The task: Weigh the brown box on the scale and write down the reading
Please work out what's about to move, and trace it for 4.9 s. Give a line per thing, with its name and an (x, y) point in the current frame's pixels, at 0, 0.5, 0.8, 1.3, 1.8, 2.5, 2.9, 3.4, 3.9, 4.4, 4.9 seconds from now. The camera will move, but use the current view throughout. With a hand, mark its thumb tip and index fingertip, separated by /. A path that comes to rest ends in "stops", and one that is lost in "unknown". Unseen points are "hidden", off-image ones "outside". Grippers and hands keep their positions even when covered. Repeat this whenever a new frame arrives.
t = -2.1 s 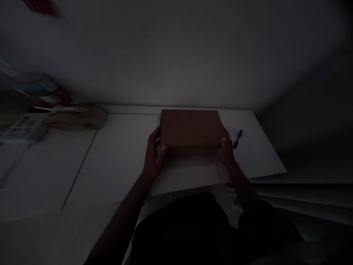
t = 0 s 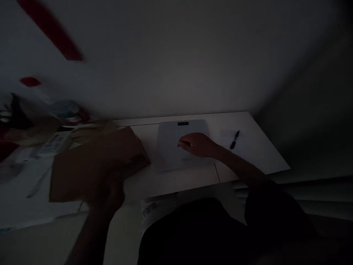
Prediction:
brown cardboard box: (98, 163) (166, 146) stops
black pen: (235, 140) (235, 140) (234, 140) (238, 128) (252, 133) (248, 133) (248, 133) (250, 136) (240, 140) stops
left hand: (108, 171)/(106, 164) (225, 175)/(230, 177) (235, 168)/(243, 166) (233, 170)/(238, 163) (233, 169)/(237, 164) (235, 170)/(238, 164) (235, 169)/(237, 164) (235, 170)/(238, 164) (237, 172)/(240, 158) (235, 178)/(237, 166) (151, 174)/(155, 171)
right hand: (179, 144)/(181, 149) (234, 142)/(229, 139) (235, 141)/(234, 137) (238, 130)/(235, 128) (235, 130)/(238, 134) (234, 132)/(237, 136) (235, 131)/(237, 137) (238, 128)/(239, 130) (242, 133)/(234, 129) (240, 133)/(234, 129) (218, 140)/(214, 143)

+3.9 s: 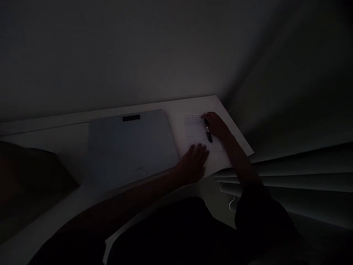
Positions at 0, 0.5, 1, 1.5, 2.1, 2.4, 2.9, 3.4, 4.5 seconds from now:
brown cardboard box: (29, 188) (29, 188) (29, 188) (29, 188) outside outside outside outside (123, 140)
left hand: (205, 169)/(208, 152) (201, 180)/(203, 164) (57, 221)/(60, 216) outside outside outside outside outside (71, 174)/(72, 156)
right hand: (209, 122)/(201, 119) (208, 122)/(201, 118) (175, 139)/(171, 144) (50, 197)/(63, 200) outside/(25, 178) outside/(20, 168) outside/(3, 164) (30, 163)/(51, 126) (164, 141)/(162, 124)

